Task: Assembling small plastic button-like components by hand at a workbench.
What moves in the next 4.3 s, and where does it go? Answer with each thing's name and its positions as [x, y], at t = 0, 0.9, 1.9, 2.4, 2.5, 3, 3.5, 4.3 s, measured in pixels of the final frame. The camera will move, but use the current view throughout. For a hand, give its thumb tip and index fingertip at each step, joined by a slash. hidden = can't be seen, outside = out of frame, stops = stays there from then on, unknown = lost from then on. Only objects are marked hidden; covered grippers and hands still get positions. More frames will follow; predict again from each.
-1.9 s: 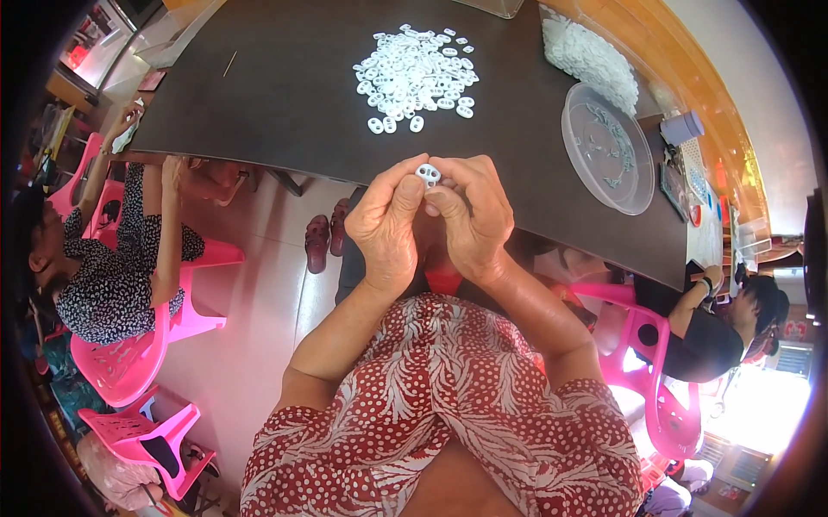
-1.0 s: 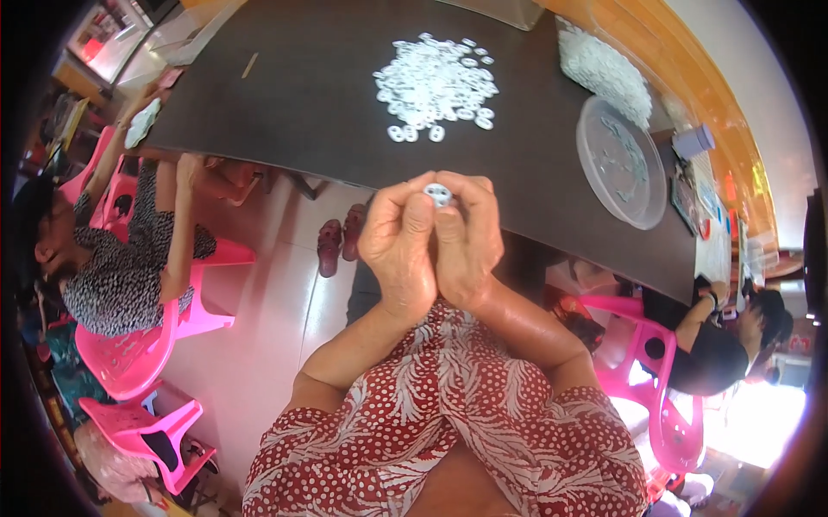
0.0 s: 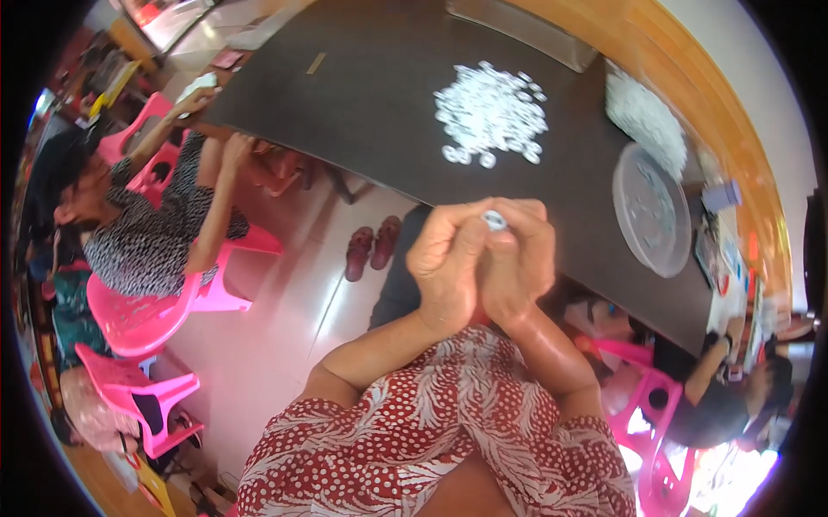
white plastic two-hole cord lock: [493, 220] [478, 208] [495, 213] [516, 223] [514, 223] [649, 150] [708, 123] [695, 125]
left hand: [477, 226]/[487, 210] [465, 211]/[475, 200] [383, 104]/[379, 89] [414, 131]/[412, 116] [412, 131]/[410, 116] [397, 131]/[398, 119] [405, 129]/[387, 104] [312, 40]/[270, 37]
right hand: [486, 226]/[502, 209] [475, 211]/[484, 202] [503, 215]/[500, 204] [526, 226]/[521, 216] [522, 228]/[519, 218] [652, 158]/[650, 150] [708, 117]/[710, 115] [697, 121]/[699, 122]

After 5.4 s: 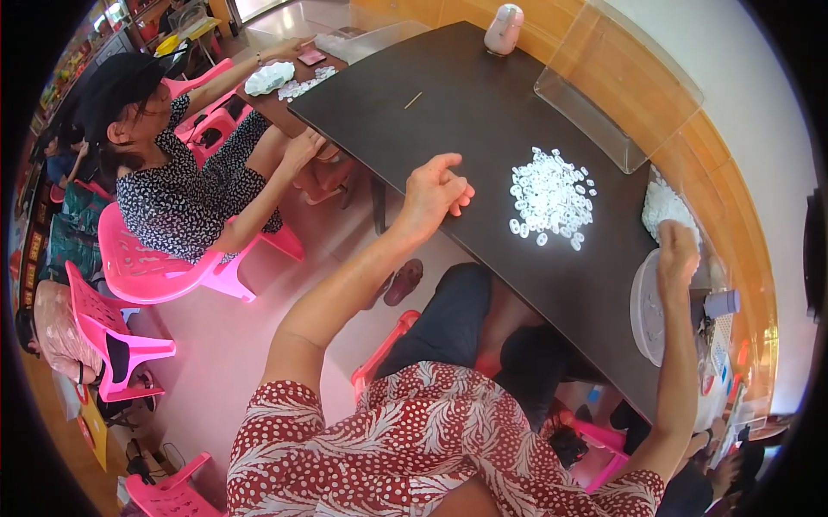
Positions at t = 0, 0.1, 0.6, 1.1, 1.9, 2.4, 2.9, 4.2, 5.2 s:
left hand: [461, 178]/[462, 155] [443, 145]/[432, 111] [469, 189]/[479, 178] [509, 231]/[509, 219] [510, 239]/[515, 223] [513, 242]/[520, 229] [515, 243]/[522, 224] [490, 182]/[505, 177] [516, 211]/[525, 205]
right hand: [665, 228]/[665, 227] [634, 242]/[637, 240] [579, 281]/[582, 277] [572, 301]/[572, 298] [567, 297]/[568, 294] stops

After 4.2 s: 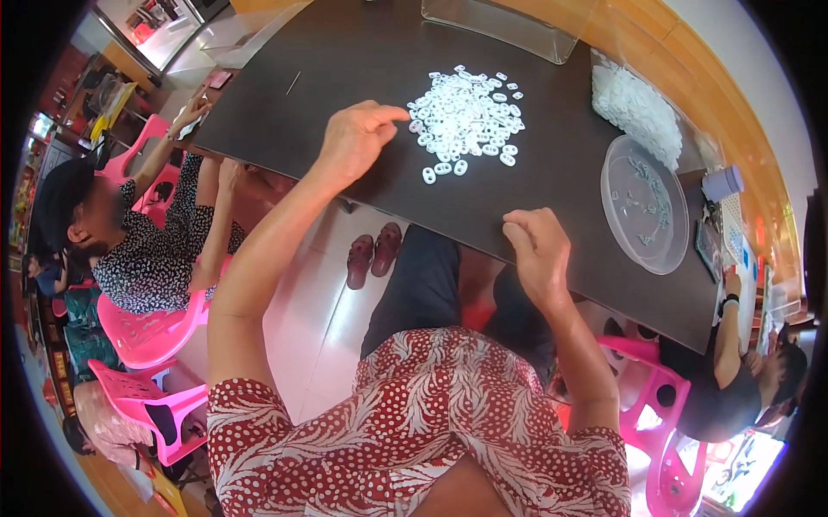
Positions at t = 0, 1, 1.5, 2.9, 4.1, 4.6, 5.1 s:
small white plastic insert: hidden hidden [418, 141] [474, 201] [488, 217] stops
left hand: [388, 128]/[402, 116] [428, 146]/[435, 136] [413, 144]/[414, 137] [470, 209]/[472, 197] [485, 215]/[487, 215] stops
right hand: [513, 226]/[515, 220] [513, 226]/[515, 220] [512, 226]/[513, 220] [487, 206]/[483, 213] [630, 195]/[628, 185] [616, 195]/[614, 188] [614, 192]/[615, 193]

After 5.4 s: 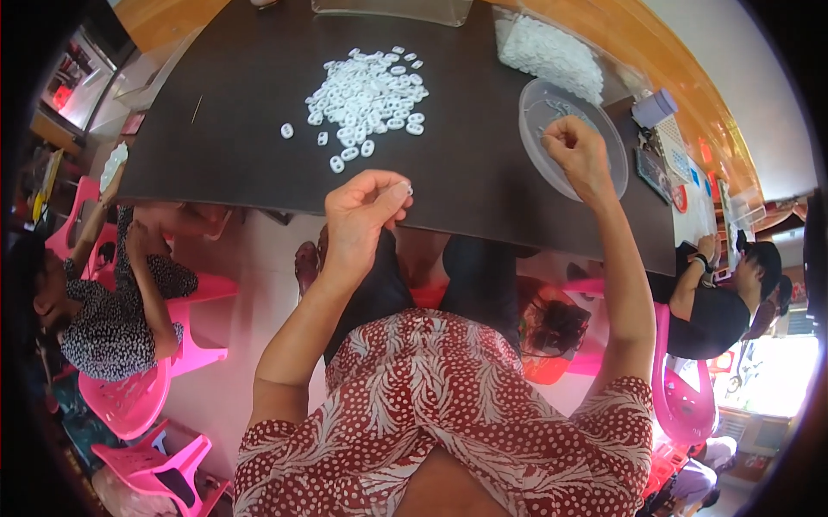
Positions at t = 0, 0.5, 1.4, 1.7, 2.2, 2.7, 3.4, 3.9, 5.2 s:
white oval plastic shell: [336, 164] [336, 164] [336, 164] [336, 164] [336, 164] [333, 159] [377, 176] [388, 180] [387, 180]
small white plastic insert: [406, 187] [398, 192] [390, 201] [385, 201] [372, 202] [232, 239] [318, 207] [363, 188] [368, 190]
tiny metal spring: [542, 132] [412, 190] [396, 200] [391, 200] hidden hidden [326, 203] [372, 184] [377, 185]
left hand: [403, 185]/[405, 182] [399, 192]/[402, 185] [390, 205]/[393, 203] [385, 203]/[390, 195] [373, 204]/[376, 199] [229, 242]/[232, 237] [314, 208]/[321, 204] [358, 188]/[363, 177] [365, 192]/[366, 179]
right hand: [548, 140]/[550, 138] [424, 194]/[422, 185] [403, 203]/[402, 192] [402, 201]/[398, 194] [387, 204]/[385, 199] [346, 161]/[344, 156] [387, 179]/[386, 171] [396, 184]/[389, 167] [395, 181]/[385, 171]

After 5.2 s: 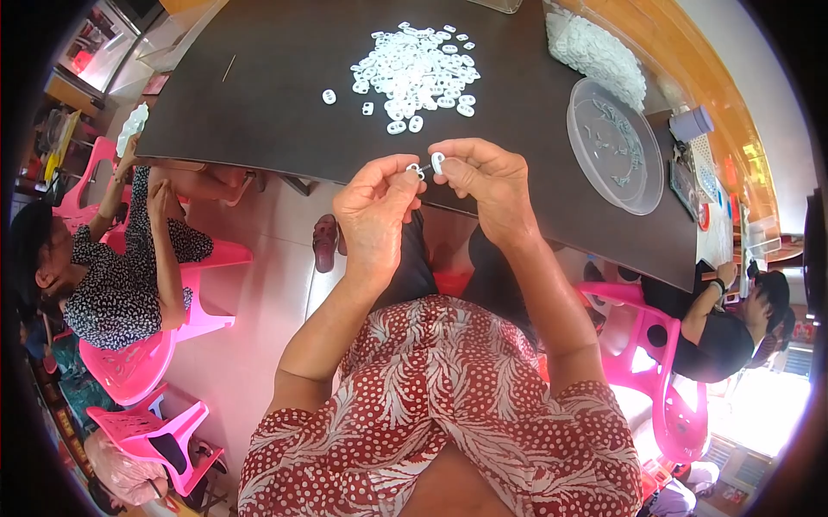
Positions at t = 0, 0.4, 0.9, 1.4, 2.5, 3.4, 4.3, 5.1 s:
white oval plastic shell: [437, 163] [433, 161] [426, 163] [417, 170] [425, 176] [412, 186] [415, 203] [651, 128]
left hand: [413, 173]/[414, 159] [413, 176]/[412, 162] [413, 177]/[413, 163] [412, 178]/[412, 158] [414, 175]/[416, 162] [400, 187]/[406, 170] [399, 203]/[407, 191] [368, 111]/[369, 99]
right hand: [445, 165]/[435, 153] [442, 164]/[434, 151] [434, 167]/[428, 155] [435, 172]/[426, 161] [428, 191]/[430, 165] [415, 199]/[424, 172] [413, 208]/[423, 189] [647, 134]/[653, 126]

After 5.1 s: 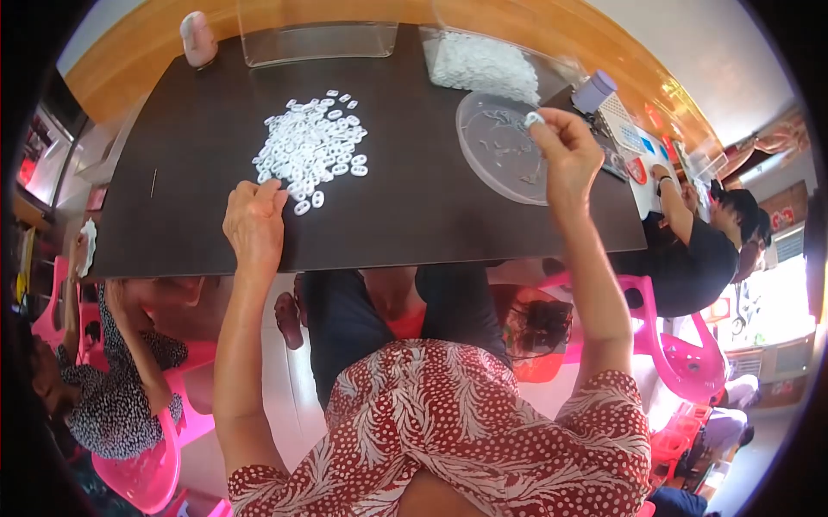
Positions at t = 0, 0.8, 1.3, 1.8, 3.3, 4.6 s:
small white plastic insert: hidden hidden hidden [345, 231] [357, 247] [342, 252]
left hand: [278, 196]/[275, 185] [261, 201]/[264, 201] [302, 220]/[305, 217] [347, 232]/[346, 224] [359, 249]/[361, 234] [346, 253]/[350, 242]
right hand: [534, 127]/[538, 116] [525, 51]/[529, 42] [491, 149]/[494, 147] [492, 144]/[492, 145] unknown

